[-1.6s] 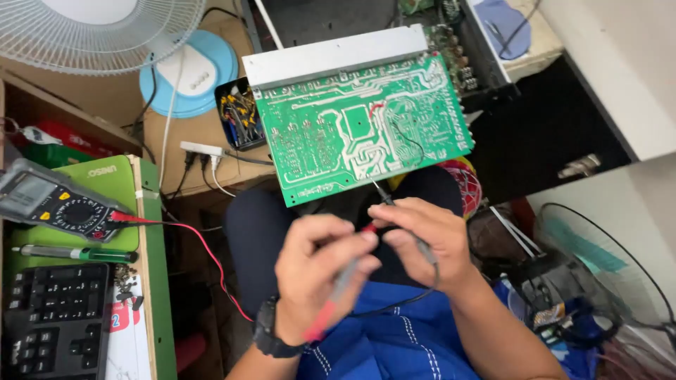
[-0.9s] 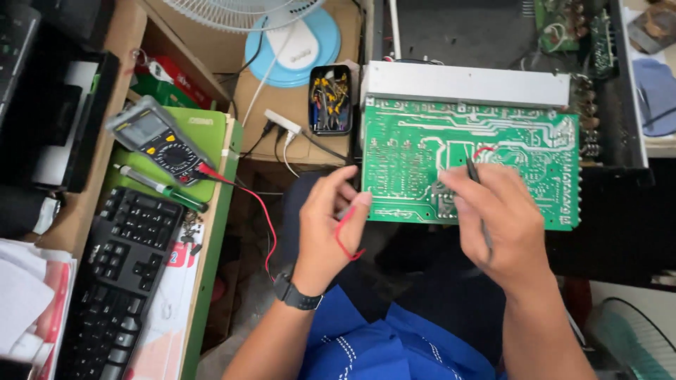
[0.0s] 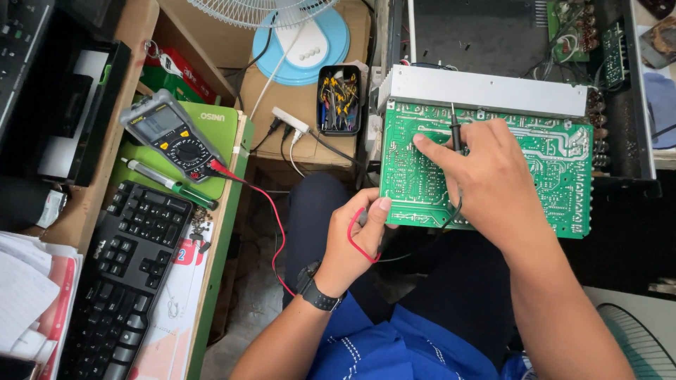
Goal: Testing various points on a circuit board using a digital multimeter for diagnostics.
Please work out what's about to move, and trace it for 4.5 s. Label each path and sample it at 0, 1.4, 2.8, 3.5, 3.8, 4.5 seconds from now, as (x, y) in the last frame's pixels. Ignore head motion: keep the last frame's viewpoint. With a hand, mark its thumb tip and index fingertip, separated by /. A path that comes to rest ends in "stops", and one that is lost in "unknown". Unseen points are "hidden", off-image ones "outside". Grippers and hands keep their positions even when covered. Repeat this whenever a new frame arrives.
red multimeter probe with grey grip: (362, 213) (362, 182) (411, 177) stops
black multimeter probe with grey grip: (456, 142) (500, 204) (487, 197) stops
left hand: (385, 200)/(397, 204) (389, 168)/(377, 161) (438, 171)/(436, 166) stops
right hand: (463, 155)/(420, 140) (485, 191)/(487, 184) (471, 183)/(473, 177) (468, 182)/(470, 177) stops

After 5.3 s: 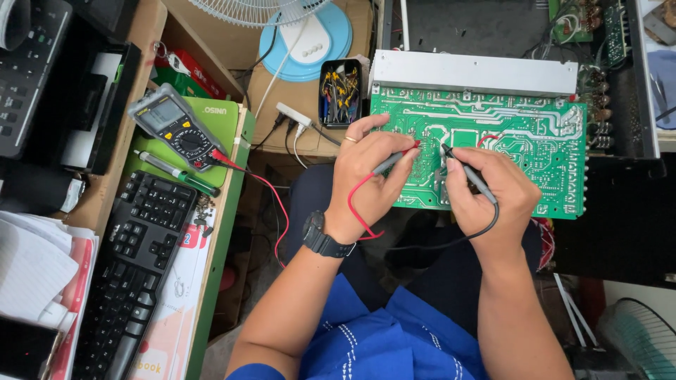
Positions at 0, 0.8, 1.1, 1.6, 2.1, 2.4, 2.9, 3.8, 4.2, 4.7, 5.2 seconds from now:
red multimeter probe with grey grip: (393, 159) (392, 160) (376, 170) (173, 184) (192, 153) (200, 148) (204, 146) (158, 197) (239, 205) (346, 164) (385, 156)
black multimeter probe with grey grip: (471, 174) (466, 176) (469, 176) (437, 171) (431, 173) (431, 175) (430, 175) (430, 173) (434, 168) (448, 181) (464, 183)
left hand: (418, 150)/(415, 146) (417, 150)/(414, 147) (395, 159)/(395, 156) (170, 174)/(174, 164) (193, 148)/(191, 164) (197, 146)/(191, 158) (201, 148)/(195, 153) (145, 183)/(161, 169) (242, 178)/(259, 181) (368, 162)/(367, 152) (411, 150)/(406, 143)
right hand: (455, 156)/(455, 153) (450, 157)/(449, 155) (450, 161)/(451, 153) (417, 161)/(417, 149) (408, 167)/(413, 153) (409, 168)/(414, 154) (408, 168)/(412, 156) (408, 166)/(412, 151) (413, 161)/(415, 149) (432, 164)/(438, 149) (450, 162)/(449, 155)

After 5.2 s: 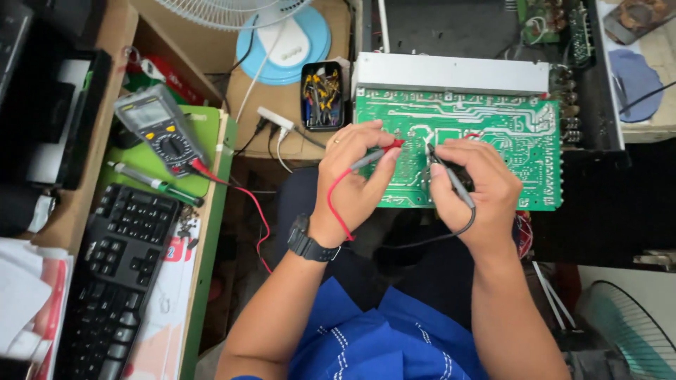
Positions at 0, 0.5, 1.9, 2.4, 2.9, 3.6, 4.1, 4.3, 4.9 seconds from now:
left hand: (399, 149)/(394, 143) (399, 148)/(393, 146) (399, 150)/(396, 149) (400, 151)/(397, 151) (399, 153)/(397, 154) (399, 153)/(397, 153) (399, 153)/(396, 152) (398, 154)/(396, 153) (392, 157)/(390, 159)

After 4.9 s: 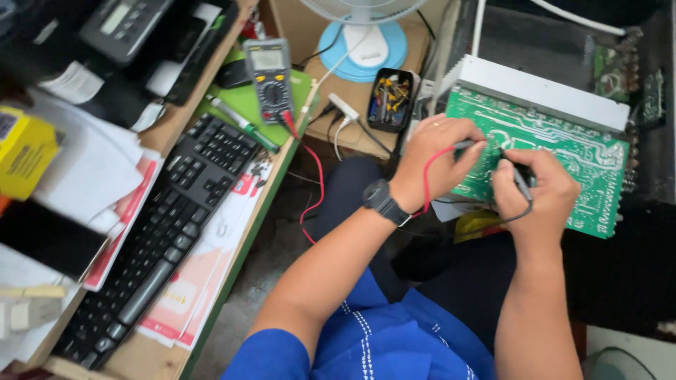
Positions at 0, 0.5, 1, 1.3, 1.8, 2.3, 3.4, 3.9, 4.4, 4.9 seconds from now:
red multimeter probe with grey grip: (467, 144) (466, 144) (464, 144) (465, 145) (466, 145) (453, 138) (454, 140) stops
left hand: (483, 143)/(478, 145) (475, 143)/(472, 145) (476, 142)/(471, 145) (482, 140)/(478, 143) (486, 141)/(484, 142) (478, 131)/(475, 130) (476, 132)/(473, 133) stops
right hand: (509, 165)/(507, 155) (507, 162)/(504, 153) (503, 164)/(502, 154) (504, 164)/(506, 154) (507, 164)/(510, 155) (509, 159)/(509, 154) (504, 151)/(504, 147) (503, 151)/(502, 148) (501, 151)/(499, 149) (498, 154)/(496, 151)

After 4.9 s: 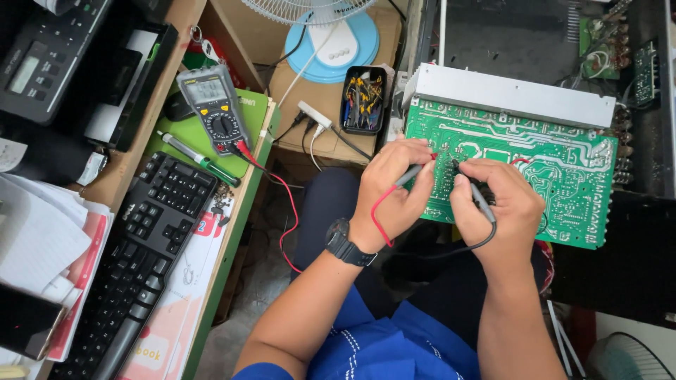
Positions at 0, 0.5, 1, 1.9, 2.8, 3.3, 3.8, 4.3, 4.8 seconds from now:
red multimeter probe with grey grip: (413, 172) (414, 172) (414, 172) (407, 170) (394, 171) stops
black multimeter probe with grey grip: (476, 194) (475, 195) (471, 197) (470, 193) (461, 191) stops
left hand: (433, 160)/(432, 163) (433, 162)/(433, 164) (433, 162)/(431, 165) (430, 157)/(427, 159) (412, 154)/(407, 159) stops
right hand: (463, 175)/(461, 172) (463, 176)/(460, 172) (460, 177)/(459, 172) (458, 172)/(458, 167) (447, 172)/(447, 166) stops

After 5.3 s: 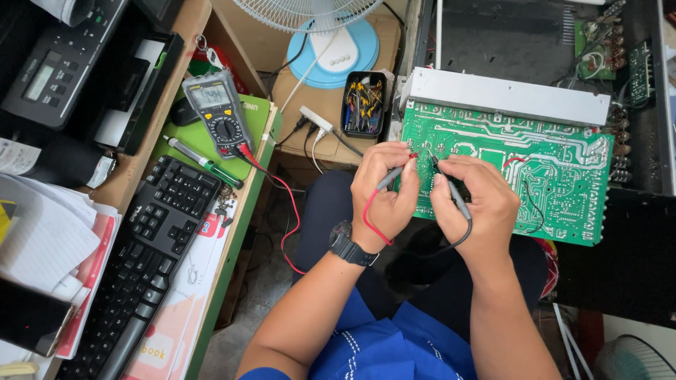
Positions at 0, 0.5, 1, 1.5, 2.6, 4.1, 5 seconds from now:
red multimeter probe with grey grip: (393, 173) (393, 174) (392, 175) (406, 182) (411, 177) (394, 178) (396, 179)
black multimeter probe with grey grip: (453, 190) (453, 191) (451, 192) (469, 197) (463, 194) (456, 194) (453, 192)
left hand: (412, 158)/(409, 162) (412, 159)/(409, 162) (412, 159)/(409, 164) (429, 165)/(425, 167) (431, 166)/(428, 166) (411, 161)/(409, 163) (412, 162)/(410, 166)
right hand: (441, 173)/(439, 167) (439, 174)/(439, 168) (440, 175)/(439, 168) (460, 175)/(458, 171) (456, 175)/(453, 171) (443, 174)/(441, 169) (440, 175)/(441, 168)

